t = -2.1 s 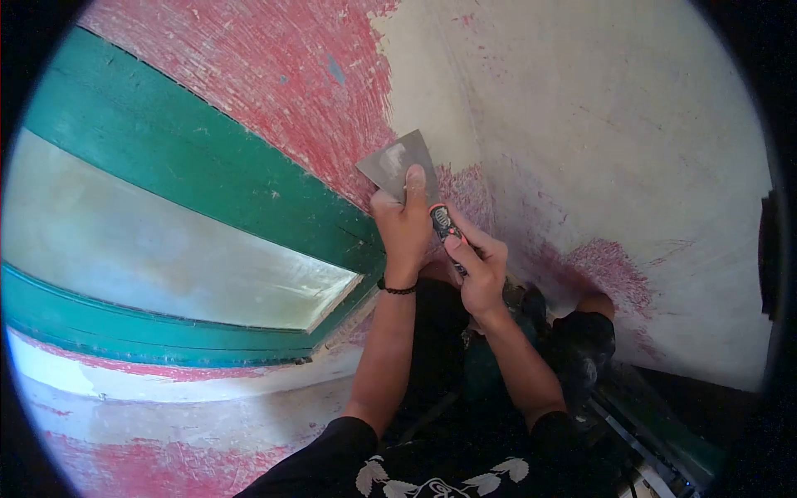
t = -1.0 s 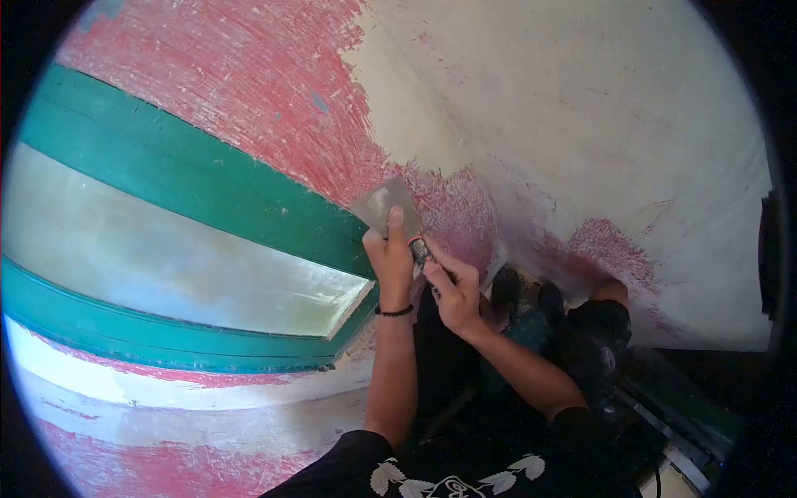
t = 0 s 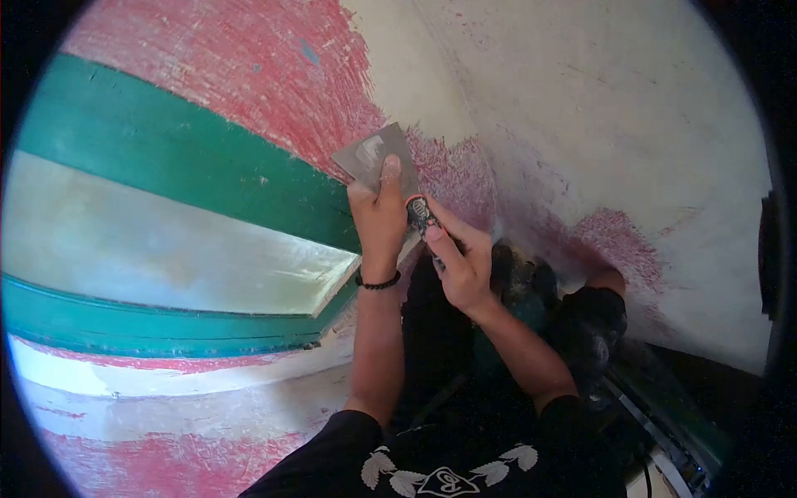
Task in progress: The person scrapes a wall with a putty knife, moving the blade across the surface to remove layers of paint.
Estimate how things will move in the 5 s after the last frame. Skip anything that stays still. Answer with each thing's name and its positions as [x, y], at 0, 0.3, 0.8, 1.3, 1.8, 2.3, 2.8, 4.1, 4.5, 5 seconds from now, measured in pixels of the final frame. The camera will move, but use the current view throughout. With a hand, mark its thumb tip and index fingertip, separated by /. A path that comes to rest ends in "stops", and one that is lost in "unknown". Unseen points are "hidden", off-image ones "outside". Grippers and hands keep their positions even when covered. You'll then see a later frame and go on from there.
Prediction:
wide metal putty knife with black and orange handle: [395, 184] [427, 150] [396, 183] [405, 185] [401, 188] [415, 156] [398, 171] [389, 174] [384, 190] [389, 193]
left hand: [391, 158]/[402, 171] [419, 121]/[424, 133] [392, 161]/[405, 172] [394, 160]/[406, 172] [393, 163]/[406, 174] [405, 129]/[413, 140] [393, 152]/[407, 164] [380, 154]/[397, 169] [376, 168]/[389, 191] [380, 174]/[398, 189]
right hand: [435, 229]/[429, 204] [462, 192]/[457, 168] [439, 228]/[434, 203] [444, 224]/[439, 197] [448, 224]/[441, 198] [452, 202]/[447, 175] [440, 217]/[434, 196] [435, 219]/[425, 194] [424, 230]/[418, 206] [436, 230]/[426, 204]

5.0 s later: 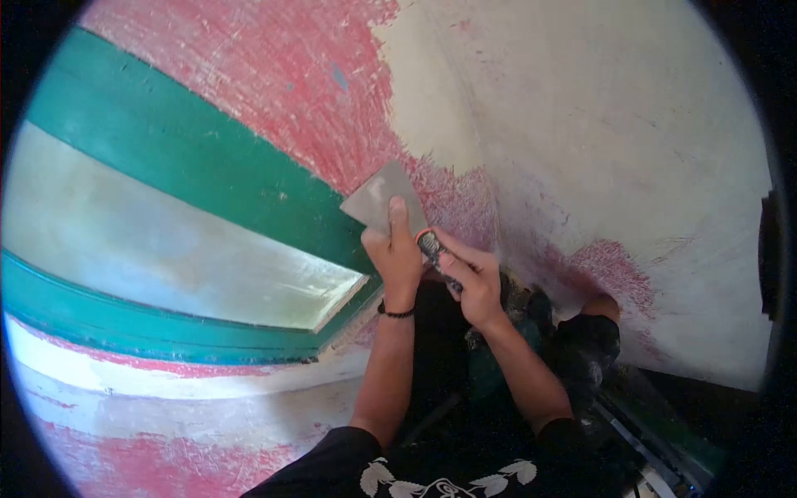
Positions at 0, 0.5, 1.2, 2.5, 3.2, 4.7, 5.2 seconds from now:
wide metal putty knife with black and orange handle: [402, 218] [404, 220] [424, 218] [429, 231] [438, 235] [417, 218] [464, 236]
left hand: [395, 200]/[410, 215] [399, 200]/[412, 213] [418, 202]/[428, 208] [428, 227]/[433, 227] [432, 225]/[440, 227] [411, 210]/[422, 217] [457, 224]/[463, 226]
right hand: [444, 255]/[436, 231] [445, 257]/[438, 235] [457, 247]/[454, 225] [457, 256]/[456, 236] [465, 258]/[461, 242] [451, 247]/[448, 228] [480, 252]/[483, 240]

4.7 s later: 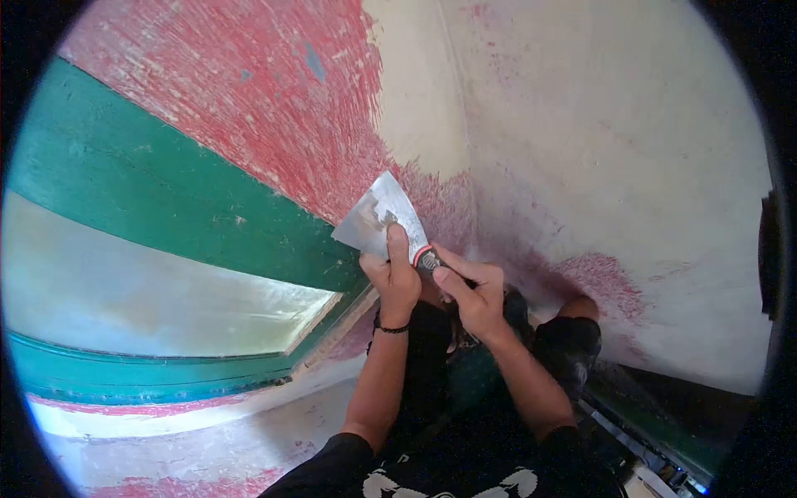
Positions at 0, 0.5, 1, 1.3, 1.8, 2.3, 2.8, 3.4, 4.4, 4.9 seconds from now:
wide metal putty knife with black and orange handle: [401, 237] [446, 247] [453, 233] [449, 241] [452, 237] [452, 232] [446, 241] [451, 240] [458, 238] [454, 230]
left hand: [395, 228]/[406, 234] [440, 235]/[445, 235] [448, 217]/[452, 211] [446, 225]/[448, 222] [457, 229]/[467, 225] [451, 225]/[471, 235] [446, 233]/[458, 230] [449, 232]/[459, 229] [457, 228]/[463, 228] [455, 222]/[473, 225]
right hand: [442, 269]/[436, 246] [464, 264]/[466, 251] [472, 264]/[474, 243] [465, 270]/[470, 249] [469, 266]/[472, 245] [469, 261]/[470, 240] [465, 270]/[465, 250] [470, 267]/[470, 247] [475, 265]/[473, 248] [469, 257]/[466, 241]

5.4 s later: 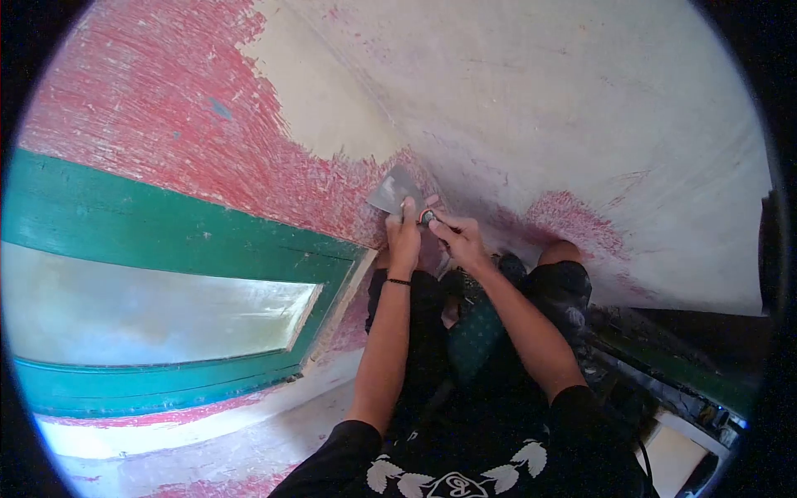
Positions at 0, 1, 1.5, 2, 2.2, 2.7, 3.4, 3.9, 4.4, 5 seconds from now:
wide metal putty knife with black and orange handle: [412, 205] [399, 188] [400, 200] [403, 203] [405, 203] [398, 196] [399, 207] [394, 189] [400, 207] [400, 187]
left hand: [410, 199]/[424, 199] [392, 182]/[412, 175] [394, 195]/[416, 187] [397, 198]/[415, 191] [397, 195]/[413, 189] [391, 189]/[413, 182] [390, 196]/[403, 194] [387, 177]/[403, 179] [391, 197]/[407, 199] [392, 176]/[408, 180]
right hand: [432, 224]/[428, 210] [425, 210]/[422, 193] [428, 219]/[421, 205] [430, 220]/[425, 210] [433, 214]/[427, 211] [427, 206]/[421, 199] [428, 218]/[419, 213] [424, 202]/[414, 209] [434, 224]/[421, 216] [434, 202]/[424, 195]

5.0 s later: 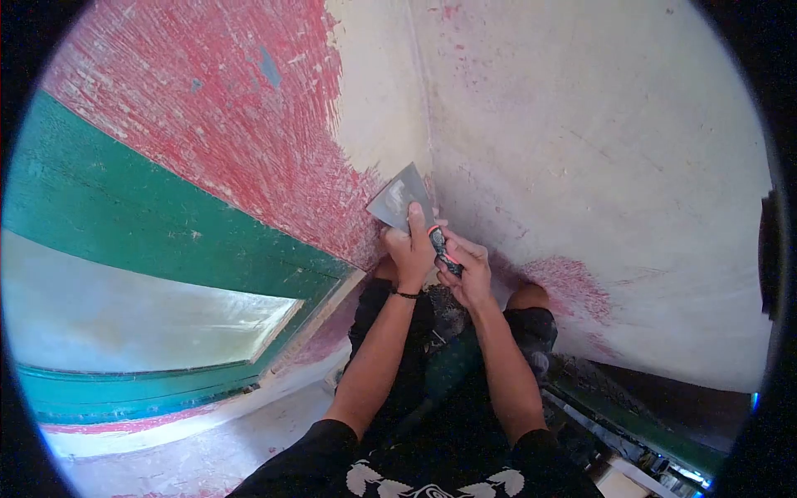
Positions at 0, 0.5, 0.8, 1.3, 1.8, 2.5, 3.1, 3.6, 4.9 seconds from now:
wide metal putty knife with black and orange handle: [417, 217] [416, 236] [417, 231] [420, 235] [426, 209] [426, 207] [427, 202] [421, 234] [427, 208]
left hand: [415, 205]/[427, 210] [411, 222]/[423, 223] [412, 210]/[422, 214] [416, 220]/[427, 226] [425, 193]/[435, 203] [426, 190]/[438, 203] [428, 187]/[439, 203] [419, 218]/[425, 223] [426, 193]/[436, 208]
right hand: [451, 242]/[438, 230] [452, 254]/[437, 246] [448, 248]/[435, 238] [452, 258]/[438, 247] [457, 235]/[444, 224] [458, 233]/[443, 221] [459, 230]/[443, 220] [453, 253]/[440, 245] [448, 240]/[445, 228]

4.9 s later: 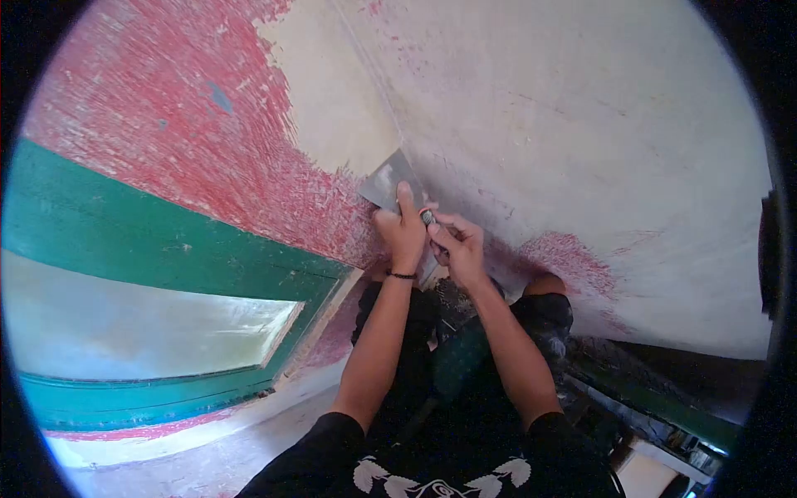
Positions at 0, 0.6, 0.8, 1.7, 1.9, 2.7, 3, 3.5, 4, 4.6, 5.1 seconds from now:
wide metal putty knife with black and orange handle: [408, 199] [405, 226] [406, 226] [404, 222] [402, 221] [404, 222] [408, 221] [407, 220] [407, 220] [406, 224] [406, 216]
left hand: [404, 185]/[418, 198] [398, 208]/[411, 217] [400, 207]/[414, 216] [401, 204]/[411, 212] [398, 200]/[409, 211] [402, 203]/[414, 215] [405, 204]/[413, 209] [404, 201]/[409, 205] [408, 201]/[400, 200] [396, 207]/[400, 203] [394, 198]/[394, 192]
right hand: [433, 228]/[429, 217] [430, 250]/[427, 239] [432, 248]/[429, 238] [430, 246]/[426, 231] [426, 245]/[423, 230] [431, 243]/[427, 229] [436, 240]/[430, 228] [435, 239]/[427, 231] [438, 235]/[431, 231] [425, 253]/[426, 227] [428, 243]/[428, 221]

